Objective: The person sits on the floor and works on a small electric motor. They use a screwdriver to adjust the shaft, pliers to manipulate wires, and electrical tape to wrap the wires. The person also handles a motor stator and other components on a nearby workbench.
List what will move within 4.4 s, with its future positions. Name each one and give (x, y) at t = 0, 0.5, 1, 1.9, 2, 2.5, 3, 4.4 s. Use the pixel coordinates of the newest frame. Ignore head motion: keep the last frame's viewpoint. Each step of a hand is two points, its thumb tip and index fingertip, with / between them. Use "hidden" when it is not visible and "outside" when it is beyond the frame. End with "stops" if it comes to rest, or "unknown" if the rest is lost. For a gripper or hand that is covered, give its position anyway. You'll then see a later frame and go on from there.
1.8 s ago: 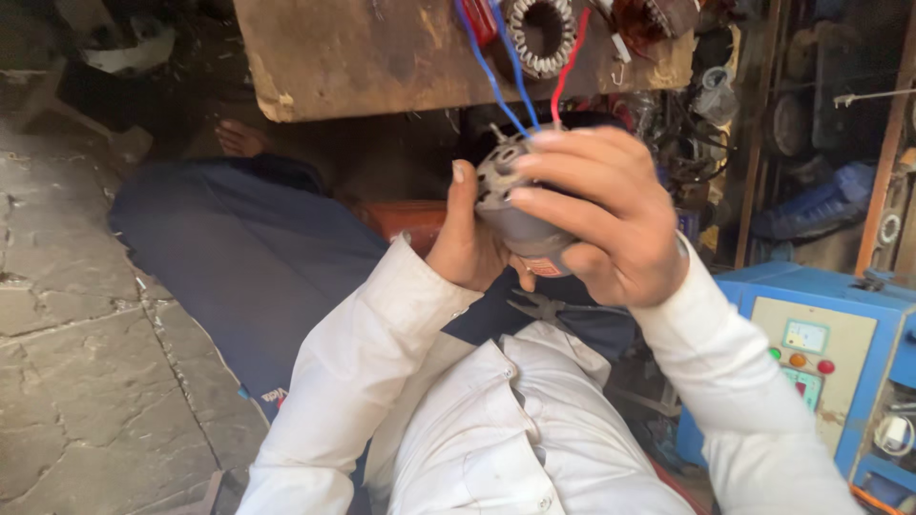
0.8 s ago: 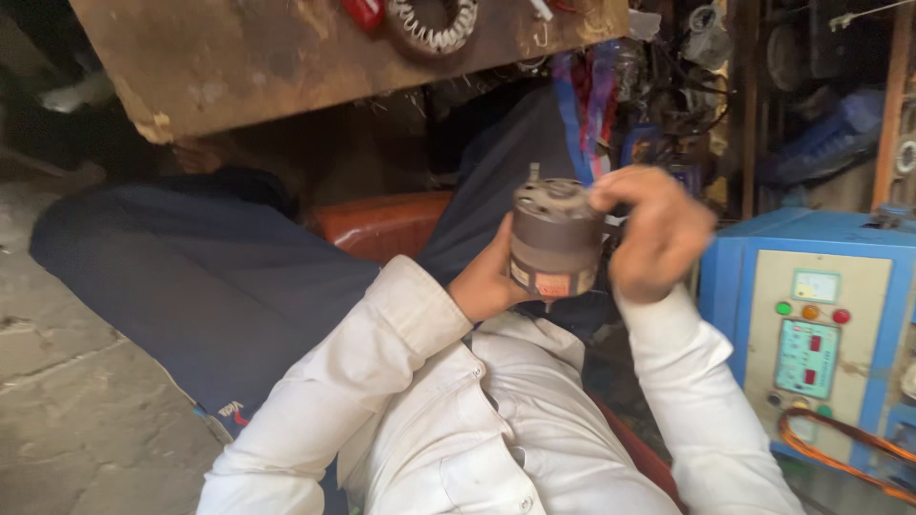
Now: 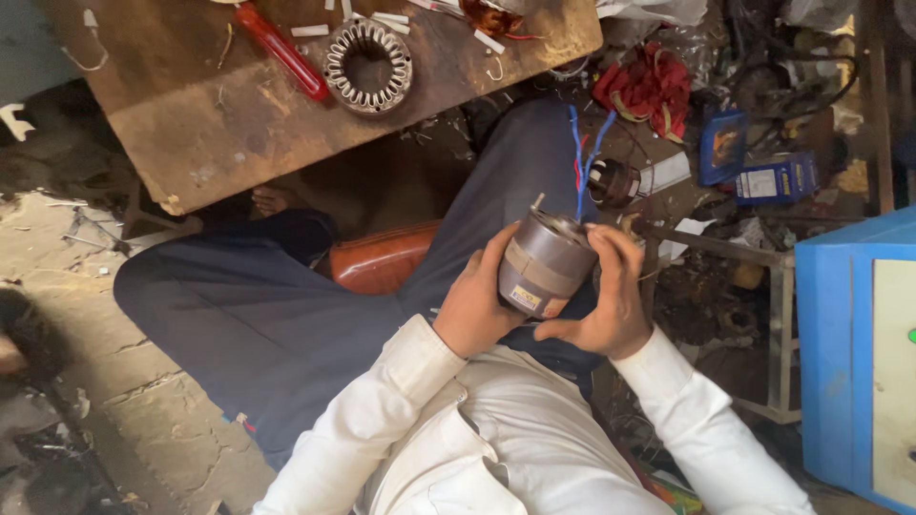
small electric motor with red and blue wires: (545, 266) (569, 249) (570, 247) (591, 251) (598, 255) (529, 302) (506, 368) (307, 266)
left hand: (531, 315)/(514, 224) (533, 298)/(513, 297) (454, 261)/(473, 274) (513, 304)/(509, 267) (526, 328)/(521, 289) (547, 373)/(562, 351) (408, 273)/(462, 241) (235, 285)/(288, 201)
right hand: (540, 328)/(600, 235) (544, 296)/(618, 233) (550, 303)/(618, 235) (611, 298)/(637, 217) (633, 299)/(647, 210) (594, 372)/(578, 232) (534, 432)/(546, 283) outside

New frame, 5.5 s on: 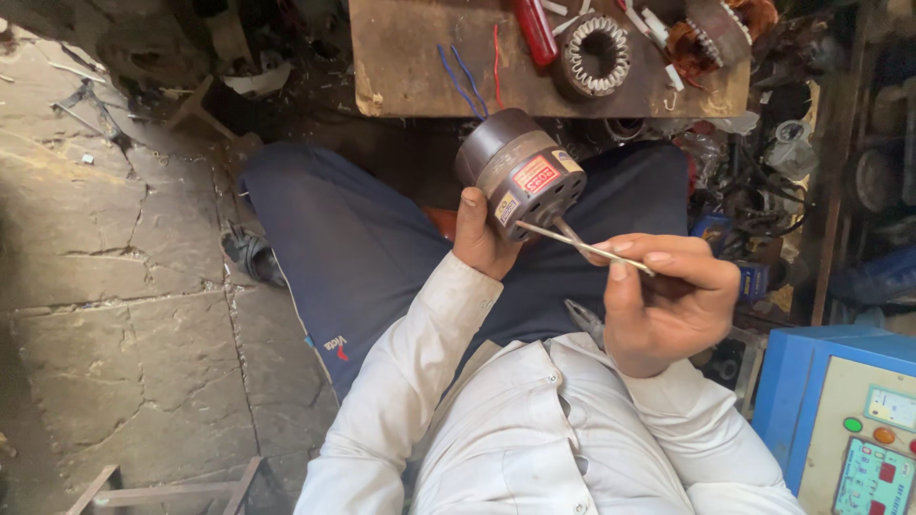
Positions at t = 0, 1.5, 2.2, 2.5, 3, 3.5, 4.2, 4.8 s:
small electric motor with red and blue wires: (520, 172) (539, 187) (492, 167) (488, 169) (493, 174) (490, 173) (509, 188) (529, 202)
long thin metal bolt: (584, 248) hidden (602, 235) (583, 226) (582, 223) (578, 223) (592, 230) (590, 232)
left hand: (462, 195)/(518, 163) (543, 224)/(500, 151) (463, 190)/(464, 128) (444, 184)/(494, 135) (451, 187)/(497, 128) (452, 187)/(492, 128) (482, 206)/(493, 136) (508, 226)/(505, 151)
right hand: (619, 260)/(659, 255) (577, 243)/(558, 256) (624, 257)/(619, 253) (611, 252)/(613, 244) (611, 253)/(612, 249) (608, 254)/(608, 249) (610, 252)/(615, 244) (596, 233)/(591, 230)

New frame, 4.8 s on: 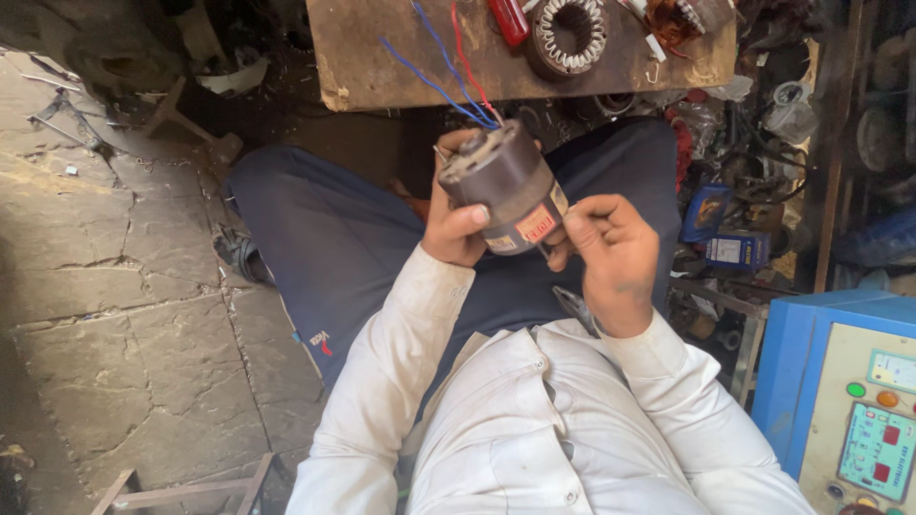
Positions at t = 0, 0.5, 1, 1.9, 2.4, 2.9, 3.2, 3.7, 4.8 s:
small electric motor with red and blue wires: (504, 187) (517, 206) (514, 227) (501, 192) (501, 189) (501, 201) (494, 179) (488, 185) (484, 179)
long thin metal bolt: (567, 216) hidden hidden (554, 235) (556, 230) hidden hidden hidden hidden
metal pliers: (575, 306) (575, 306) (575, 306) (575, 306) (575, 306) (575, 306) (575, 306) (587, 313) (522, 229)
left hand: (483, 214)/(478, 136) (497, 230)/(499, 147) (476, 222)/(525, 173) (478, 217)/(479, 139) (479, 209)/(480, 138) (471, 195)/(490, 148) (451, 164)/(513, 150) (428, 161)/(513, 139) (428, 157)/(518, 149)
right hand: (574, 216)/(569, 213) (565, 254)/(606, 212) (517, 281)/(563, 167) (561, 222)/(567, 231) (554, 225)/(567, 218) (534, 246)/(536, 170) (550, 247)/(569, 180) (580, 341)/(600, 297) (560, 236)/(528, 233)

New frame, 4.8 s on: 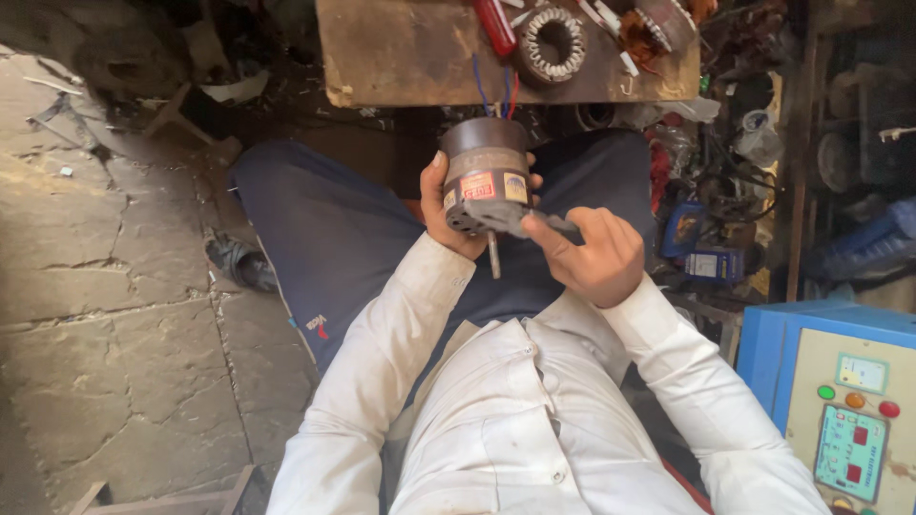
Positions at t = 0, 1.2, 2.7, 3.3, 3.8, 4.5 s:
small electric motor with red and blue wires: (487, 175) (534, 251) (416, 47) (426, 4) (448, 22) (451, 34)
metal pliers: (522, 220) (580, 284) stops
left hand: (434, 153)/(519, 147) (527, 258)/(541, 209) (443, 86)/(375, 17) (464, 48)/outside (473, 70)/outside outside
right hand: (559, 228)/(528, 219) (577, 219)/(571, 230) (460, 63)/(450, 116) (652, 62)/(658, 56) (632, 66)/(638, 70) (525, 47)/(527, 28)

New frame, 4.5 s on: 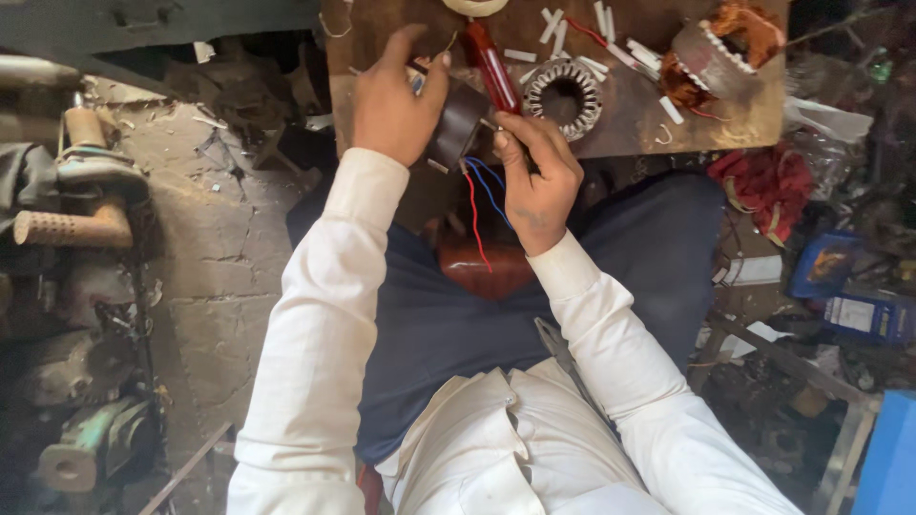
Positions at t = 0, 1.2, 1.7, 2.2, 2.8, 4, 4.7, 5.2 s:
right hand: (503, 134)/(503, 117) (501, 132)/(510, 125) (497, 130)/(507, 116) (498, 125)/(503, 113) (510, 103)/(503, 128) (482, 128)/(494, 112) (508, 92)/(498, 133) (478, 139)/(481, 114)

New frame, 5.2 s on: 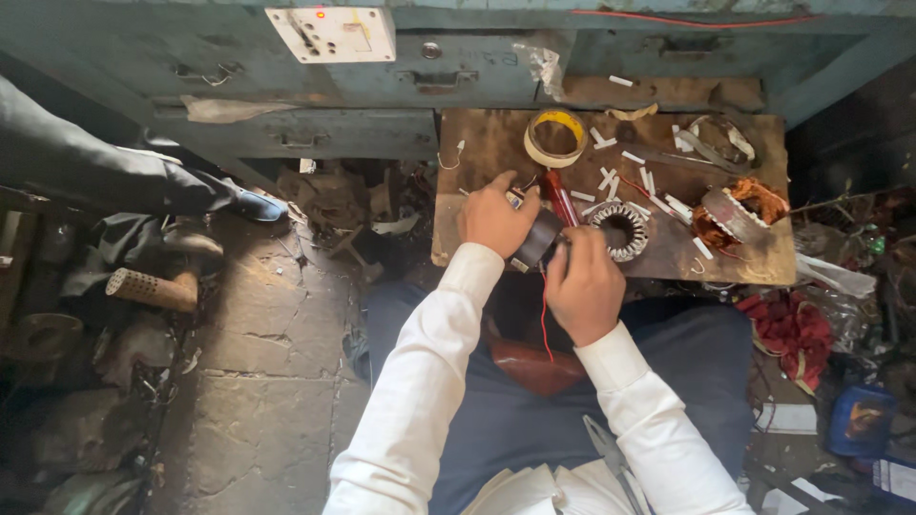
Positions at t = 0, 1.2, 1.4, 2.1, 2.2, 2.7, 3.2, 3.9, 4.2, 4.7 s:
small electric motor with red and blue wires: (527, 232) (526, 232) (522, 233) (524, 229) (528, 235) (527, 227) (511, 209) (516, 210) stops
metal pliers: (614, 458) (614, 458) (614, 458) (614, 458) (614, 458) (614, 458) (620, 467) (624, 334) (616, 279) (608, 276)
left hand: (536, 191)/(513, 172) (534, 193)/(514, 175) (531, 192)/(511, 175) (532, 191)/(511, 175) (536, 194)/(515, 176) (535, 188)/(515, 172) (537, 186)/(504, 162) (547, 236)/(518, 181) stops
right hand: (567, 248)/(570, 232) (570, 247)/(570, 242) (574, 254)/(574, 246) (576, 255)/(572, 241) (569, 244)/(566, 234) (569, 257)/(569, 241) (626, 503)/(652, 496) (600, 368)/(596, 355) (609, 309)/(616, 278) (614, 305)/(608, 279)

